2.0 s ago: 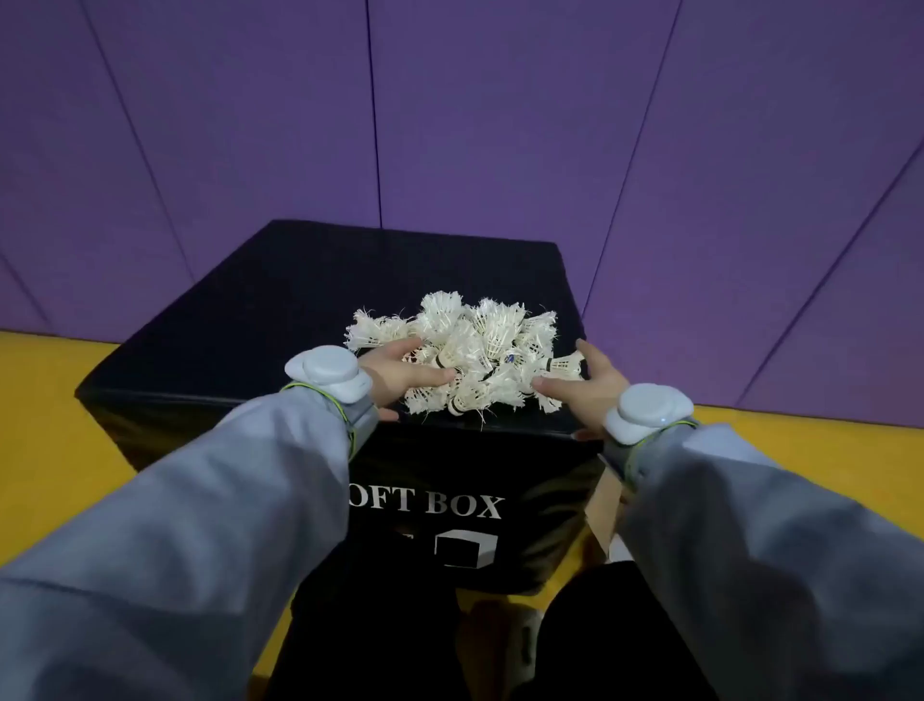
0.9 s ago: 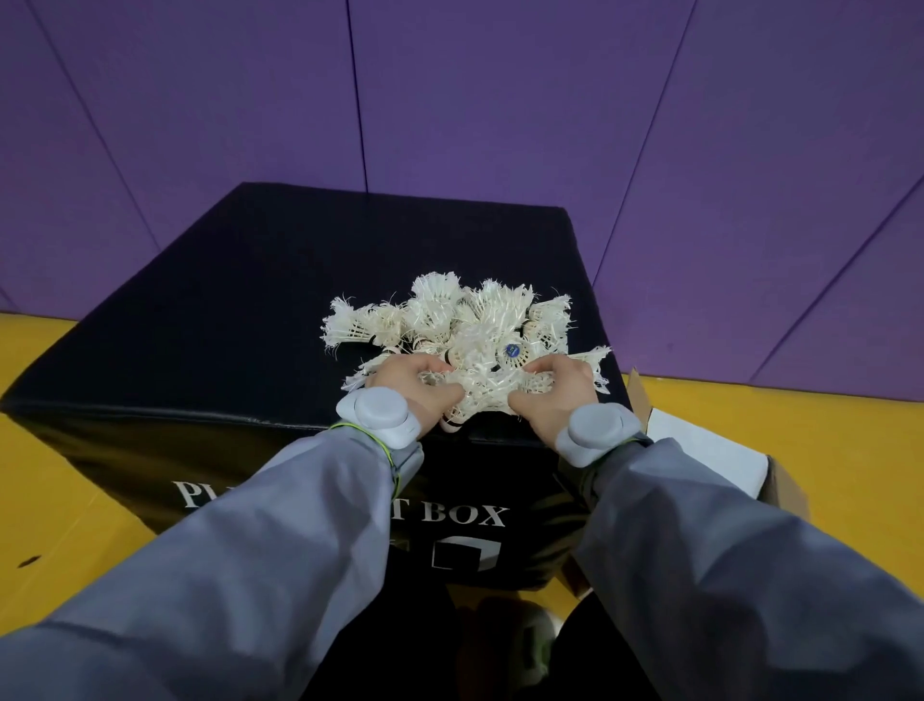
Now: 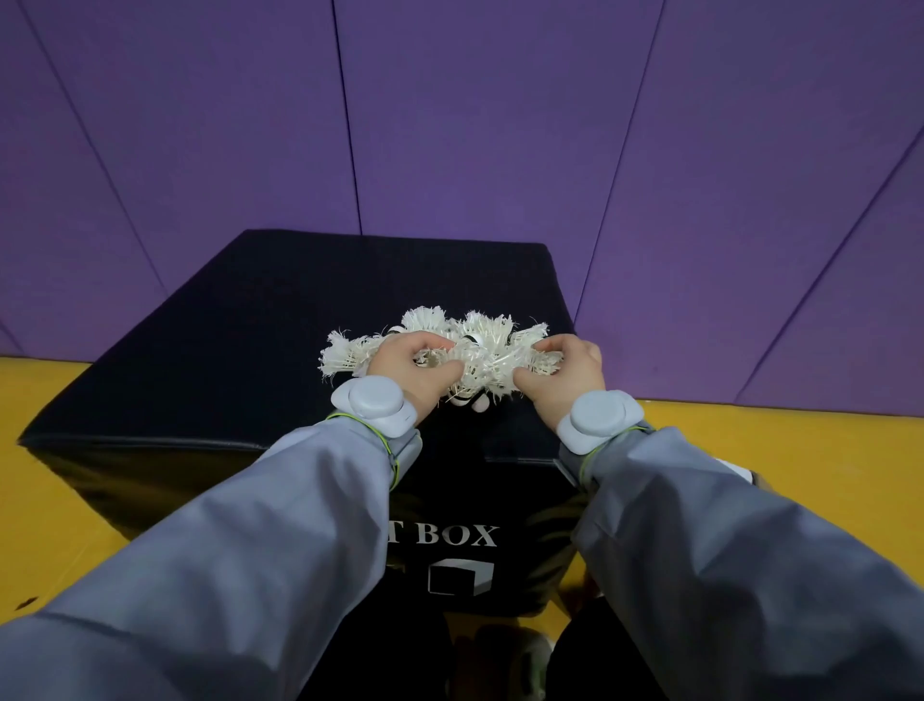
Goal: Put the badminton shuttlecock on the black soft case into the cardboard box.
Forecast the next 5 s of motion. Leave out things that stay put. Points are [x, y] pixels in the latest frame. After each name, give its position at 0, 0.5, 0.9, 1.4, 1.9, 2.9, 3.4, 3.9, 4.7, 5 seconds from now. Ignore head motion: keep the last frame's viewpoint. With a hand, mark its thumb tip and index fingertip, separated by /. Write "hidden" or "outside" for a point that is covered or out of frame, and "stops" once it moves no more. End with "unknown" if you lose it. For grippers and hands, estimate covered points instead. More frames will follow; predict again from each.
bunch of white shuttlecocks: [488, 363] [503, 347] [529, 332] [600, 356] [696, 418] [701, 548] [664, 537] [664, 537] hidden hidden
left hand: [470, 361]/[465, 348] [482, 341]/[478, 328] [516, 323]/[511, 307] [603, 348]/[596, 334] [721, 414]/[712, 398] [750, 501]/[734, 460] [750, 498]/[723, 448] [732, 452]/[706, 393] [449, 484]/[438, 389] [441, 451]/[446, 362]
right hand: [524, 371]/[537, 348] [537, 352]/[551, 331] [573, 334]/[588, 314] [657, 364]/[671, 344] [770, 427]/[783, 412] [756, 534]/[770, 505] [759, 522]/[783, 488] [745, 477]/[777, 426] [532, 447]/[567, 381] [524, 429]/[577, 370]

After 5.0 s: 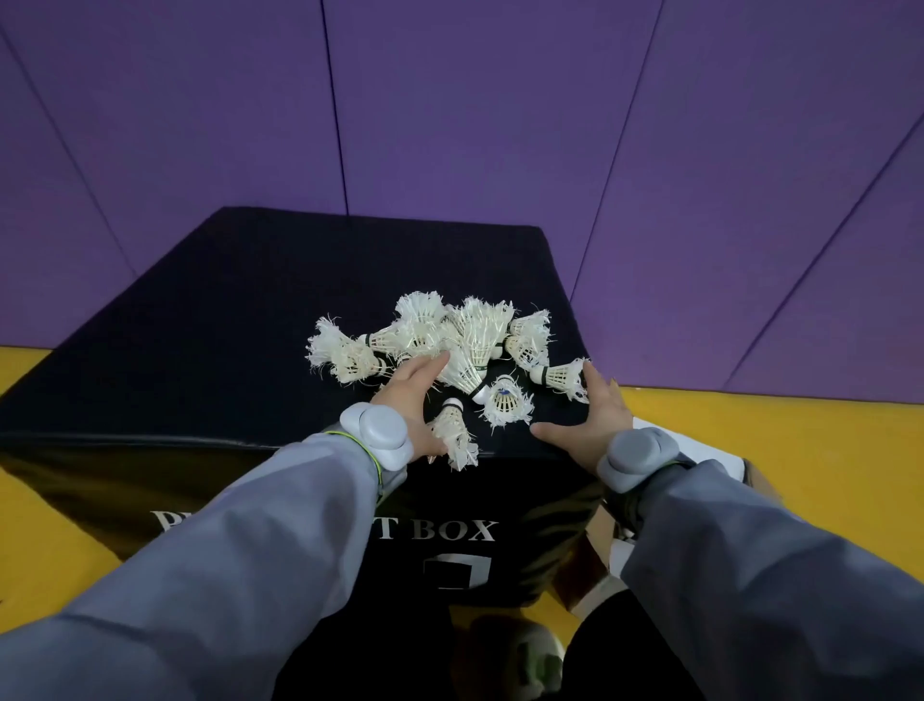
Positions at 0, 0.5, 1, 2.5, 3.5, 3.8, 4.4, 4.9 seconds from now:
small bunch of white shuttlecocks: [456, 390] [468, 381] [474, 376] [735, 465] hidden hidden hidden hidden
pair of white shuttlecocks: [533, 390] [529, 391] [537, 391] [804, 500] hidden hidden hidden hidden
left hand: [443, 448]/[447, 351] [462, 392]/[459, 358] [460, 367]/[453, 353] [732, 456]/[720, 441] [736, 450]/[707, 393] [701, 418]/[674, 355] [426, 396]/[391, 346] [328, 375]/[287, 332]
right hand: [532, 424]/[585, 360] [530, 391]/[551, 370] [584, 384]/[565, 369] [851, 502]/[837, 504] [756, 482]/[797, 454] [735, 443]/[776, 401] [511, 421]/[541, 365] [422, 386]/[427, 325]

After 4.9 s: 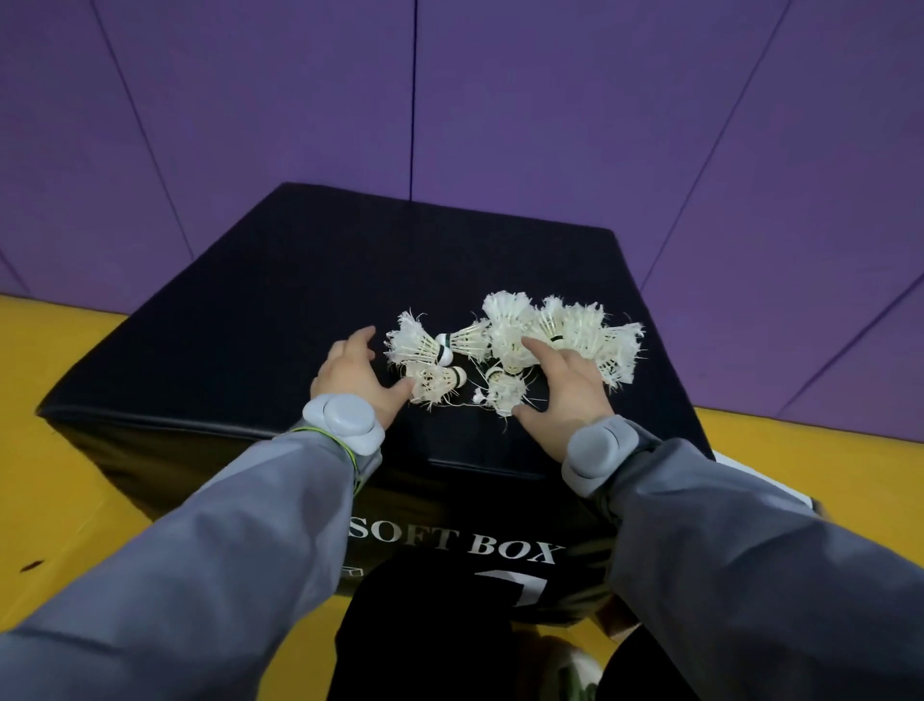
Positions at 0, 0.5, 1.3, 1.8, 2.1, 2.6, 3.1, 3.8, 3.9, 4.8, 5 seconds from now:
pair of white shuttlecocks: [423, 360] [428, 358] [510, 341] [721, 439] [790, 485] [784, 533] hidden hidden hidden hidden hidden
pair of frayed white shuttlecocks: [505, 379] [501, 377] [627, 397] [863, 485] outside [882, 568] hidden hidden hidden hidden hidden
left hand: [414, 377]/[371, 326] [418, 364]/[405, 355] [524, 353]/[501, 342] [772, 464]/[748, 449] [839, 504]/[820, 490] [821, 526]/[805, 516] [840, 517]/[819, 478] [673, 413]/[661, 371] [625, 397]/[613, 356] [552, 352]/[516, 324] [555, 346]/[522, 326]
right hand: [518, 401]/[527, 335] [510, 369]/[508, 356] [640, 397]/[631, 372] [905, 504]/[886, 471] outside [912, 574]/[896, 564] [880, 563]/[898, 538] [750, 448]/[777, 410] [714, 433]/[742, 396] [611, 365]/[633, 335] [612, 358]/[626, 339]

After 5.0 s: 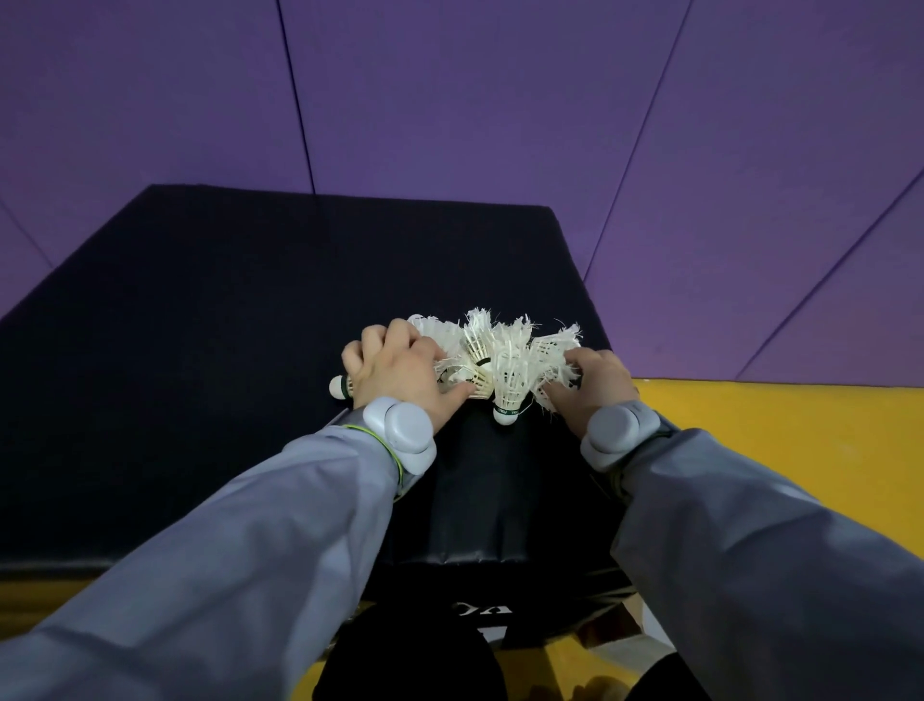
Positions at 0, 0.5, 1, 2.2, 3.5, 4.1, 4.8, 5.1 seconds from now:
small bunch of white shuttlecocks: [445, 351] [452, 349] [445, 329] [872, 529] hidden hidden hidden hidden
pair of frayed white shuttlecocks: [554, 363] [565, 364] [599, 362] outside hidden hidden hidden hidden
white shuttlecock: [344, 386] [344, 386] [344, 386] [344, 386] [344, 386] [344, 386] [344, 386] [388, 373]
white shuttlecock: [510, 379] [510, 379] [510, 379] [510, 379] [510, 379] [510, 379] [510, 379] [411, 473]
left hand: [477, 380]/[438, 356] [459, 357]/[446, 350] [442, 327]/[428, 326] [914, 540]/[870, 511] [825, 504]/[797, 444] [701, 464]/[673, 391] [360, 412]/[329, 366] [400, 383]/[361, 340]
right hand: [550, 380]/[566, 353] [577, 366]/[577, 361] [616, 360]/[617, 354] outside [899, 565]/outside [809, 514]/[835, 460] [443, 470]/[490, 410] [429, 441]/[466, 396]

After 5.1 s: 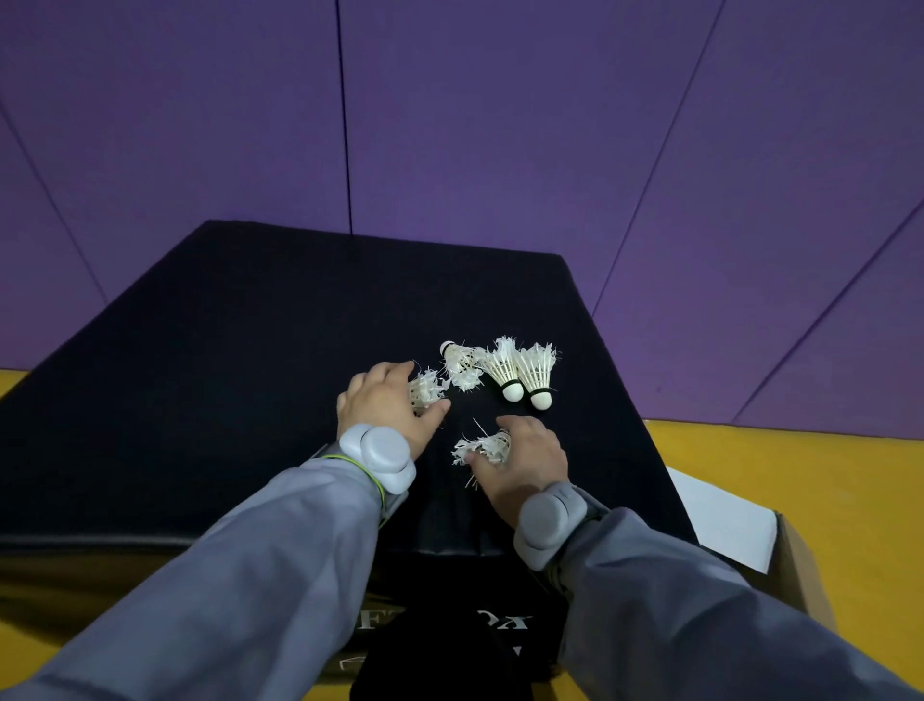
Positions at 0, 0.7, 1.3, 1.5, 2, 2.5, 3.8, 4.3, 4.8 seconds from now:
white shuttlecock: [426, 389] [458, 387] [730, 458] [828, 503] [853, 540] hidden hidden hidden hidden
white shuttlecock: [484, 449] [546, 453] [841, 547] outside outside hidden hidden hidden hidden
bunch of three white shuttlecocks: [502, 370] [502, 370] [502, 370] [502, 370] [502, 370] [502, 370] [502, 370] [503, 361] [528, 368]
left hand: [443, 395]/[407, 357] [469, 404]/[443, 369] [773, 494]/[734, 444] [873, 543]/[833, 490] [891, 566]/[854, 521] [862, 546]/[821, 471] [512, 398]/[475, 359] [461, 320]/[461, 324] [525, 348]/[498, 339]
right hand: [468, 447]/[498, 410] [557, 447]/[553, 425] [883, 553]/[855, 526] outside outside [914, 585]/[923, 566] [594, 441]/[611, 418] [525, 349]/[540, 342] [538, 372]/[554, 357]

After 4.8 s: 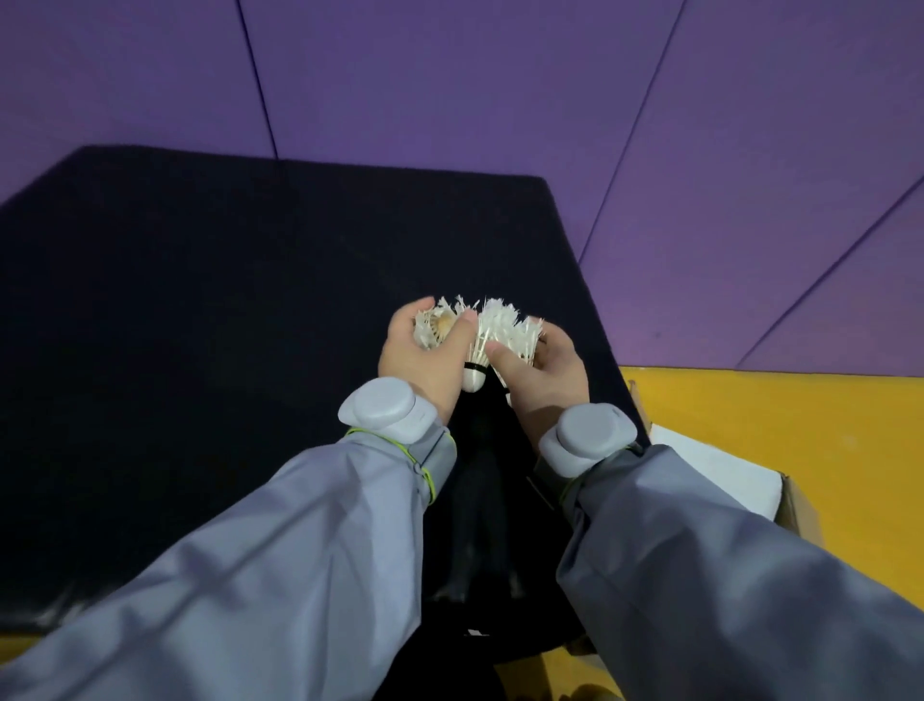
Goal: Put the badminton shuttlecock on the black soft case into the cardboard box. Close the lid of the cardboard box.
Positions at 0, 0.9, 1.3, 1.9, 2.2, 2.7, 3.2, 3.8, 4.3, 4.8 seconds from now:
bunch of three white shuttlecocks: [481, 335] outside outside [774, 554] [774, 554] hidden hidden hidden hidden hidden
white and brown cardboard box: [710, 484] [710, 484] [710, 484] [710, 484] [833, 572] [863, 593] [889, 599] [887, 613] outside outside
left hand: [472, 311]/[440, 297] outside outside [756, 495]/[689, 460] [697, 511]/[637, 480] [758, 614]/[728, 608] [804, 627]/[778, 568] [833, 641]/[803, 571] [877, 645]/[843, 569] [833, 622]/[805, 545]
right hand: [492, 342]/[517, 319] outside outside [825, 551]/[855, 535] [787, 559]/[824, 546] [787, 600]/[829, 588] [836, 642]/[874, 648] [862, 692]/outside outside [856, 630]/[857, 623]

